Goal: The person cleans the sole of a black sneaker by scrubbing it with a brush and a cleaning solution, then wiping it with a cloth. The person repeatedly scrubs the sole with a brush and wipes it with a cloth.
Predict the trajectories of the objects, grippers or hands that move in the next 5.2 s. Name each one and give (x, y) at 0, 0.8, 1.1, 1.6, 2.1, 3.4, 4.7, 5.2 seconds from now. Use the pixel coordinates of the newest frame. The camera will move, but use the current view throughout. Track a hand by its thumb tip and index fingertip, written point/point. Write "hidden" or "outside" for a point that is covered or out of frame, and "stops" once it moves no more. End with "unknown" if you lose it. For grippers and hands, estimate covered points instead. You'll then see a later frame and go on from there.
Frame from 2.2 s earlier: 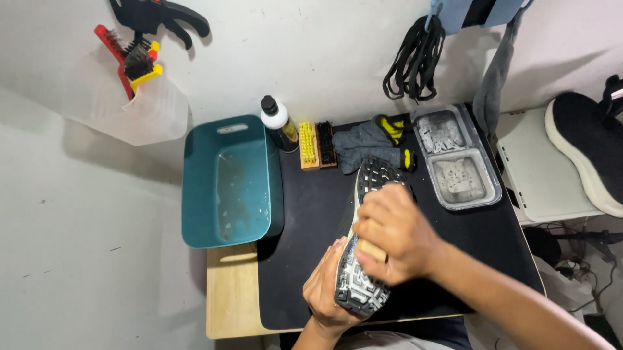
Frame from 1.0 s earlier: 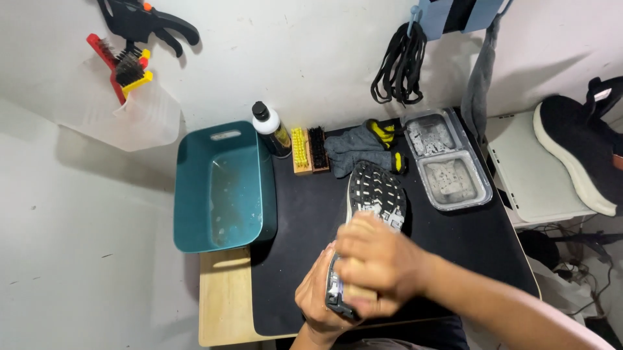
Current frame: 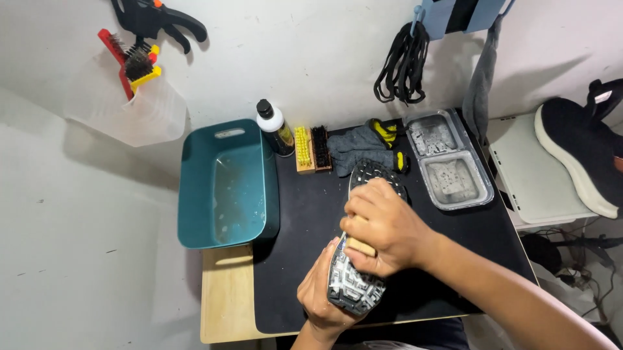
wooden brush with blue bristles: (363, 237) (357, 246) (335, 295) (349, 268) (360, 218) (362, 247) (370, 227) (368, 237)
right hand: (346, 267)/(347, 243) (342, 262)/(344, 245) (320, 311)/(327, 290) (332, 295)/(335, 266) (341, 242)/(346, 225) (348, 270)/(342, 238) (358, 261)/(354, 233) (352, 261)/(358, 238)

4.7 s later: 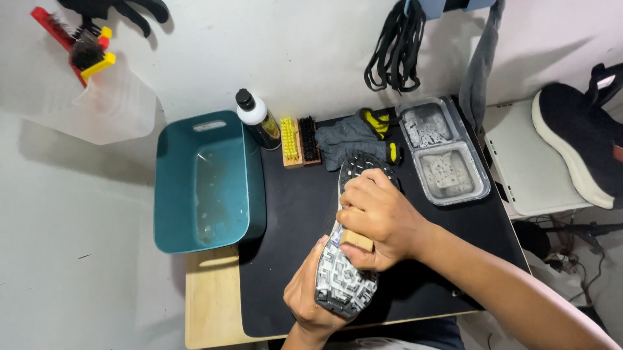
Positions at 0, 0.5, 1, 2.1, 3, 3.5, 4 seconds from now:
wooden brush with blue bristles: (359, 230) (357, 242) (362, 261) (378, 271) (381, 249) (393, 210) (382, 235)
left hand: (336, 283)/(316, 256) (336, 285)/(316, 257) (339, 284)/(317, 254) (331, 276)/(314, 249) (345, 275)/(312, 247) (346, 276)/(315, 259) (352, 278)/(315, 253)
right hand: (347, 270)/(343, 237) (340, 270)/(346, 242) (348, 285)/(353, 260) (362, 283)/(368, 267) (365, 264)/(365, 246) (376, 232)/(381, 217) (362, 263)/(370, 241)

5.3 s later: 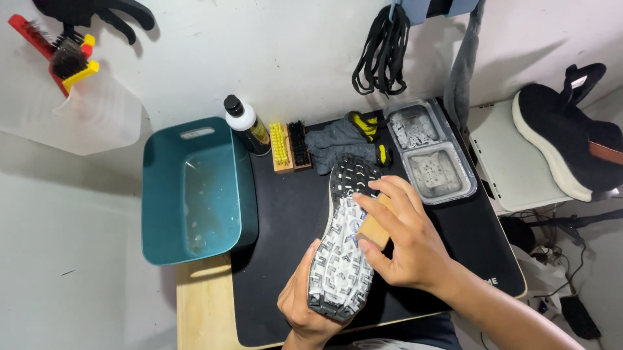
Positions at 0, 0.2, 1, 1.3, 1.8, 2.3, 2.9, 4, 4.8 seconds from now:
black sneaker with treaded sole: (348, 239) (341, 238) (346, 239) (347, 239) (343, 238) (349, 239) (349, 230) (350, 241) (358, 247)
wooden brush with blue bristles: (378, 222) (363, 306) (358, 291) (378, 214) (360, 231) (338, 274) (327, 278) (370, 209) (387, 220)
left hand: (353, 281)/(309, 251) (339, 278)/(301, 248) (329, 280)/(305, 252) (340, 280)/(307, 251) (339, 275)/(307, 253) (341, 277)/(310, 250) (327, 283)/(307, 252) (346, 282)/(314, 252) (358, 290)/(323, 260)
right hand: (360, 240)/(358, 199) (353, 305)/(345, 285) (351, 296)/(345, 276) (357, 246)/(360, 218) (344, 260)/(343, 228) (332, 297)/(328, 265) (319, 292)/(310, 265) (351, 239)/(353, 213) (369, 232)/(375, 211)

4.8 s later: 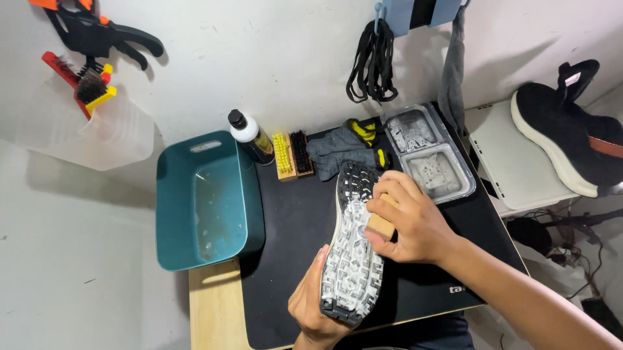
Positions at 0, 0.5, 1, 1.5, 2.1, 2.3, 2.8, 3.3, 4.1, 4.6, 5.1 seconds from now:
black sneaker with treaded sole: (354, 244) (352, 247) (346, 244) (348, 245) (345, 246) (347, 246) (348, 239) (348, 232) (352, 237) (352, 235) (349, 239)
wooden brush with blue bristles: (383, 219) (382, 231) (370, 259) (357, 314) (376, 254) (371, 279) (355, 310) (353, 306) (328, 296) (341, 306) (357, 267)
left hand: (355, 284)/(321, 258) (352, 290)/(315, 261) (346, 291)/(311, 260) (338, 285)/(310, 258) (343, 284)/(310, 259) (337, 284)/(312, 259) (326, 277)/(308, 254) (341, 284)/(307, 253) (333, 278)/(312, 258) stops
right hand: (366, 231)/(370, 210) (361, 253)/(367, 231) (352, 282)/(356, 252) (349, 315)/(346, 294) (367, 270)/(365, 250) (353, 300)/(358, 267) (333, 328)/(344, 313) (341, 320)/(337, 287) (321, 326)/(306, 298) (329, 313)/(322, 289) (348, 284)/(340, 260)

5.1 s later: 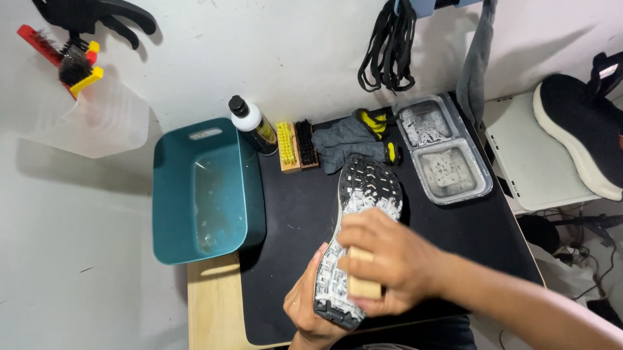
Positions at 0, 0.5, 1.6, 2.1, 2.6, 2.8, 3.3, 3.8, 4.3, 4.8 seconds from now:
black sneaker with treaded sole: (356, 240) (357, 240) (355, 239) (354, 235) (351, 238) (344, 241) (322, 254) (327, 259) (320, 260) (318, 264)
wooden brush with blue bristles: (363, 270) (387, 228) (360, 311) (359, 311) (403, 196) (408, 198) (411, 204) (415, 223) (424, 243) (413, 260)
left hand: (339, 283)/(315, 255) (346, 289)/(318, 259) (344, 279)/(312, 254) (335, 282)/(310, 251) (367, 294)/(307, 249) (355, 300)/(294, 254) (325, 324)/(268, 272) (299, 320)/(286, 287) (334, 308)/(281, 290) (321, 312)/(279, 289)
right hand: (353, 287)/(345, 261) (370, 258)/(371, 233) (344, 302)/(346, 297) (359, 330)/(352, 308) (402, 220)/(401, 190) (411, 218)/(405, 191) (422, 211)/(406, 190) (468, 195)/(413, 195) (431, 235)/(409, 220) (417, 260)/(396, 230)

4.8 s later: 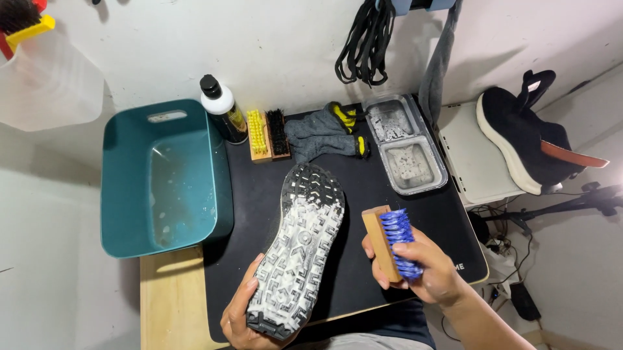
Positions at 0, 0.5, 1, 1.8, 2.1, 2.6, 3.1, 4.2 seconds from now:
black sneaker with treaded sole: (297, 253) (286, 254) (288, 256) (283, 252) (285, 249) (288, 247) (288, 241) (285, 236)
wooden brush with blue bristles: (392, 243) (372, 229) (382, 231) stops
grey cloth with yellow and black ends: (324, 132) (324, 132) (311, 142) (284, 206) (286, 211) (304, 204) (327, 182) (288, 217)
left hand: (300, 301)/(255, 279) (299, 310)/(245, 288) (293, 322)/(250, 289) (280, 312)/(251, 283) (285, 314)/(256, 283) (281, 322)/(262, 282) (280, 300)/(254, 277) (269, 299)/(251, 270)
right hand: (391, 246)/(370, 220) (366, 240)/(374, 221) (330, 143)/(295, 127) (292, 223)/(287, 199) (293, 225)/(291, 208) (308, 217)/(324, 217) (334, 194)/(331, 175) (307, 230)/(279, 224)

